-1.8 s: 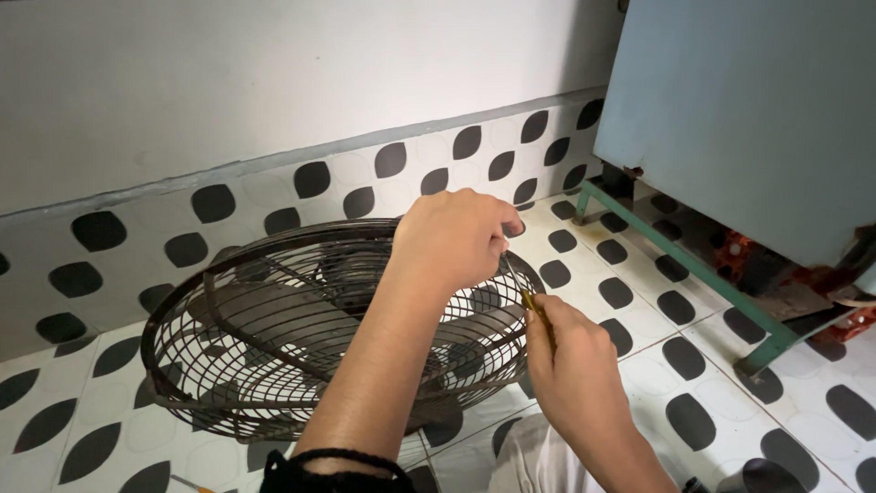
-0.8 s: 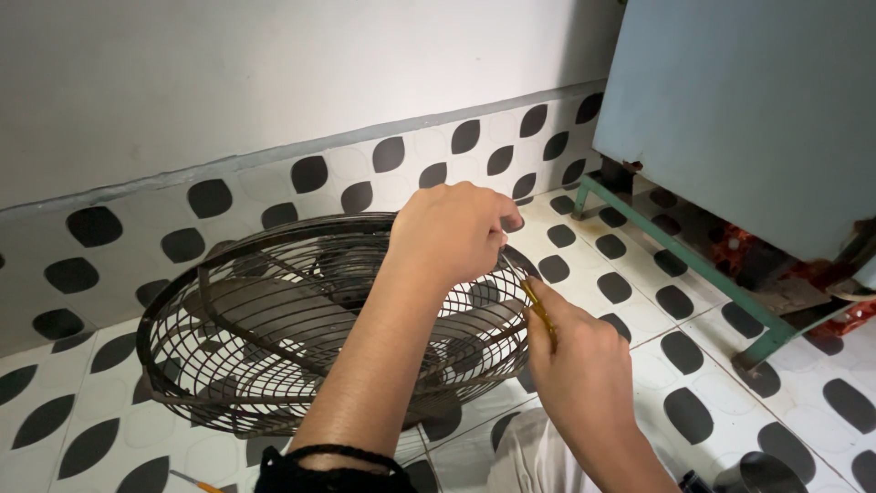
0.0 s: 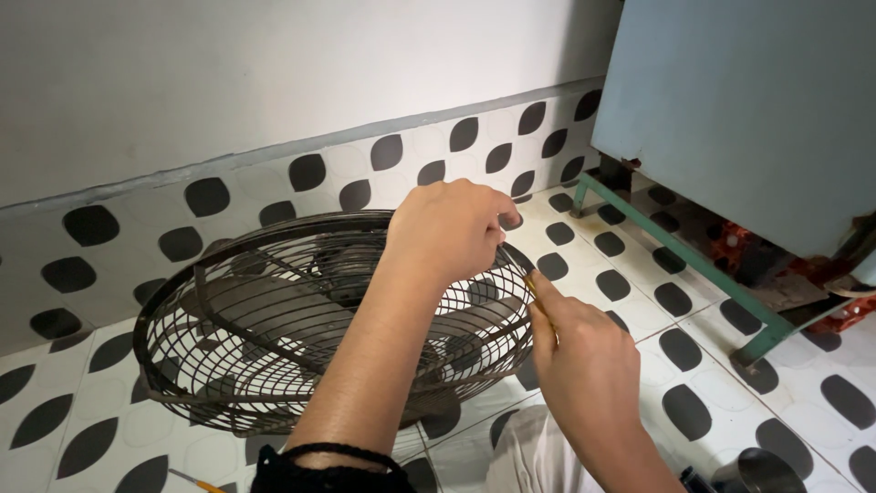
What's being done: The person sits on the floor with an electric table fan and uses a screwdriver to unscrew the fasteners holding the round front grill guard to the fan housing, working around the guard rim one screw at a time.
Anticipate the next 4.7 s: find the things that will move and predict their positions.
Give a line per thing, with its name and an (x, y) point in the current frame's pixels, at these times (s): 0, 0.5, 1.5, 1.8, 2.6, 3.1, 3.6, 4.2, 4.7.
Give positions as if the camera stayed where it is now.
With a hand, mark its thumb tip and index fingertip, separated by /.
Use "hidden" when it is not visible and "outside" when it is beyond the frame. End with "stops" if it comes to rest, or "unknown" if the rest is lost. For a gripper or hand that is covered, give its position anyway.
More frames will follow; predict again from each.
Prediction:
yellow-handled screwdriver: (535, 296) (527, 280) (529, 288) (526, 292) (535, 294) (524, 285) (521, 288) (522, 285) (521, 296)
left hand: (488, 226)/(510, 223) (489, 227)/(509, 225) (484, 259)/(504, 260) (496, 264)/(499, 262) (480, 242)/(462, 246) (472, 250)/(467, 247) (468, 247)/(462, 247) (480, 237)/(488, 237) (477, 238)/(480, 241)
right hand: (534, 310)/(534, 275) (532, 306)/(536, 274) (524, 294)/(545, 251) (520, 284)/(519, 263) (548, 289)/(539, 304) (534, 291)/(521, 309) (518, 298)/(522, 304) (528, 313)/(536, 307) (526, 312)/(505, 319)

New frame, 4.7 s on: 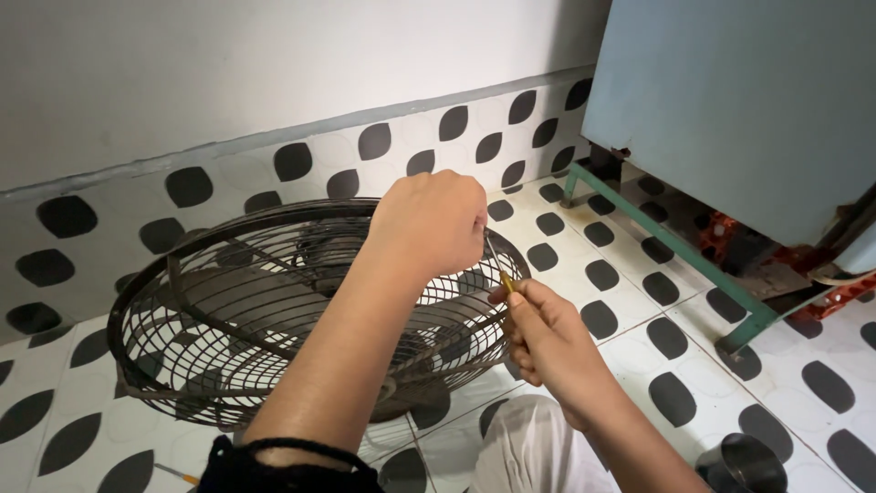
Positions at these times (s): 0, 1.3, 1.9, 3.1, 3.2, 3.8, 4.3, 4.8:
yellow-handled screwdriver: (508, 285) (516, 267) (502, 264) (502, 306) (500, 307) (501, 292) (502, 280) (494, 277)
left hand: (464, 226)/(467, 229) (468, 219)/(470, 218) (466, 217)/(468, 216) (486, 233)/(485, 227) (480, 221)/(486, 225) (474, 214)/(465, 222) (477, 220)/(455, 222) (471, 223)/(456, 223)
right hand: (513, 301)/(492, 308) (524, 271)/(507, 296) (512, 311)/(518, 292) (500, 296)/(501, 278) (494, 296)/(498, 280) (507, 292)/(491, 323) (507, 288)/(494, 318) (495, 280)/(501, 310)

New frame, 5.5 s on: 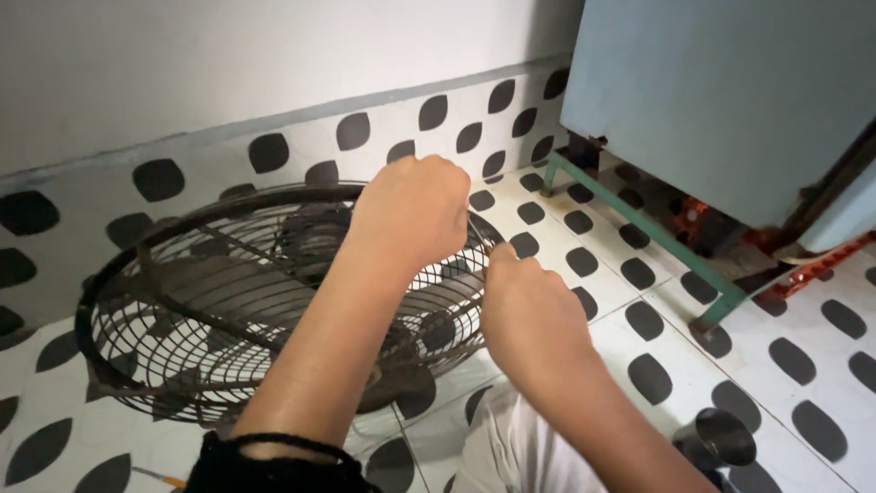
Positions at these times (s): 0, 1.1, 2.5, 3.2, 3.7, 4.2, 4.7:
yellow-handled screwdriver: (487, 248) (484, 268) stops
right hand: (504, 290)/(509, 282) (485, 275)/(475, 301) stops

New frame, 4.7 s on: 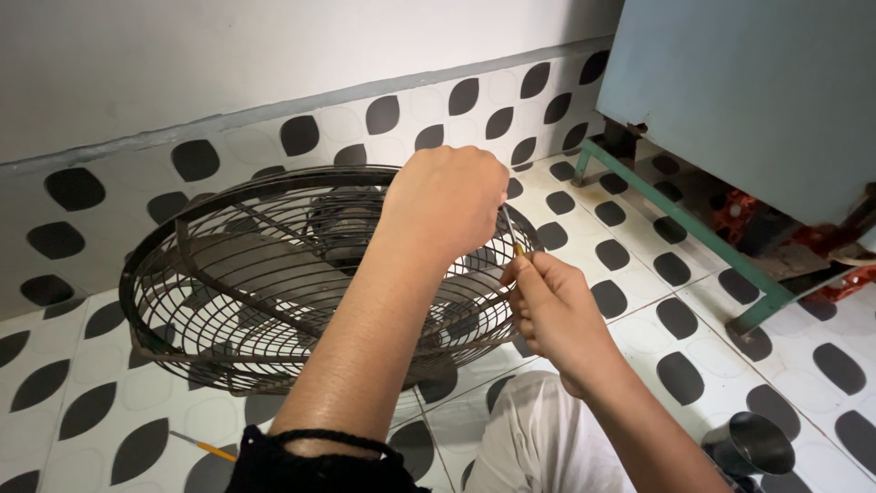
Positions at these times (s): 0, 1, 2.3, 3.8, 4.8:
yellow-handled screwdriver: (520, 253) (520, 254) (530, 236) (515, 225) (519, 228)
left hand: (492, 196)/(483, 199) (496, 196)/(480, 199) (476, 199)/(480, 195) (474, 193)/(470, 192) (475, 193)/(464, 200)
right hand: (517, 262)/(503, 288) (518, 264)/(504, 289) (530, 245)/(526, 279) (533, 272)/(538, 259) (519, 240)/(522, 259)

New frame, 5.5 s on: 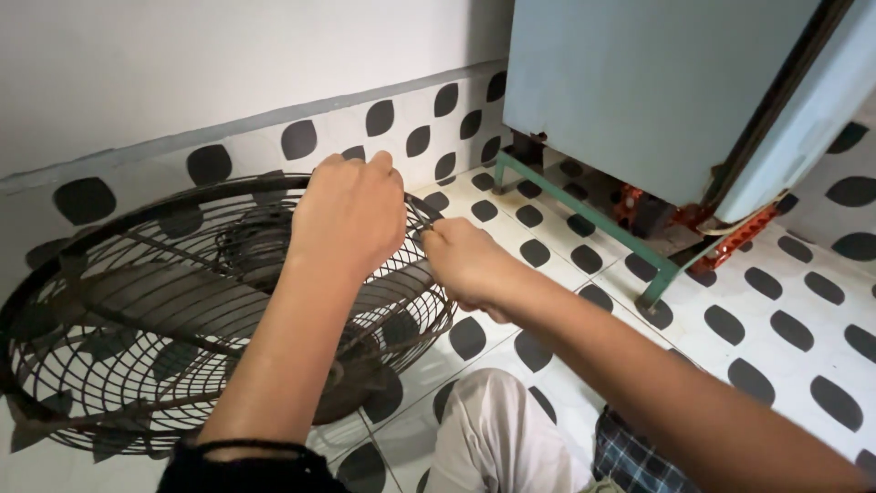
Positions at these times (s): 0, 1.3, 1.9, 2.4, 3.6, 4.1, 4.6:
yellow-handled screwdriver: (427, 227) (432, 203) (450, 246) (475, 286) (450, 286) stops
left hand: (389, 198)/(379, 206) (386, 198)/(379, 204) (392, 212)/(378, 214) (396, 220)/(382, 219) (404, 232)/(389, 228) (407, 235)/(388, 231) (402, 230)/(387, 229)
right hand: (431, 237)/(433, 267) (475, 207)/(473, 202) (444, 257)/(467, 260) (466, 293)/(469, 296) (458, 284)/(444, 317) stops

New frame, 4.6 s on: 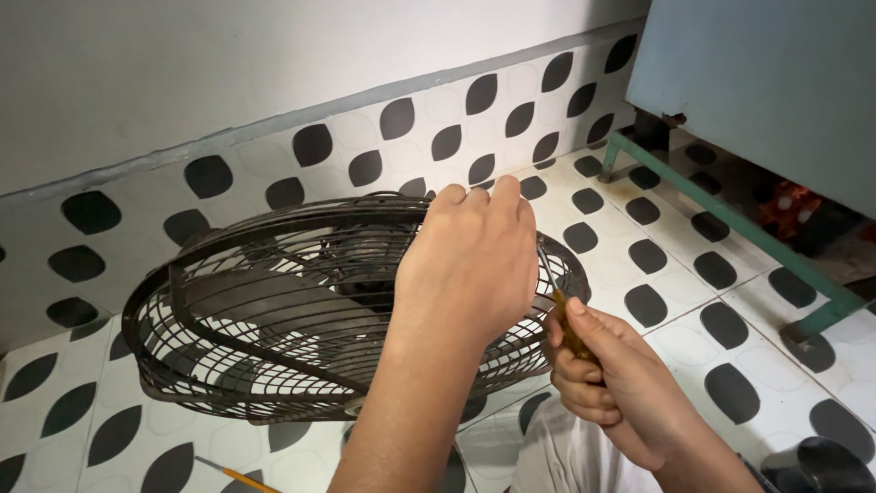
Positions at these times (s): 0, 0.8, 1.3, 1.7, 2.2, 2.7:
yellow-handled screwdriver: (564, 307) (565, 308) (572, 311) (573, 299) (546, 265) (568, 256)
left hand: (519, 241)/(501, 237) (515, 239)/(502, 244) (522, 238)/(507, 241) (520, 227)/(508, 234) (515, 212)/(503, 223) (513, 213)/(499, 231)
right hand: (576, 301)/(561, 344) (577, 304)/(563, 341) (584, 300)/(573, 334) (570, 281)/(570, 316) (552, 267)/(543, 298) (572, 268)/(595, 271)

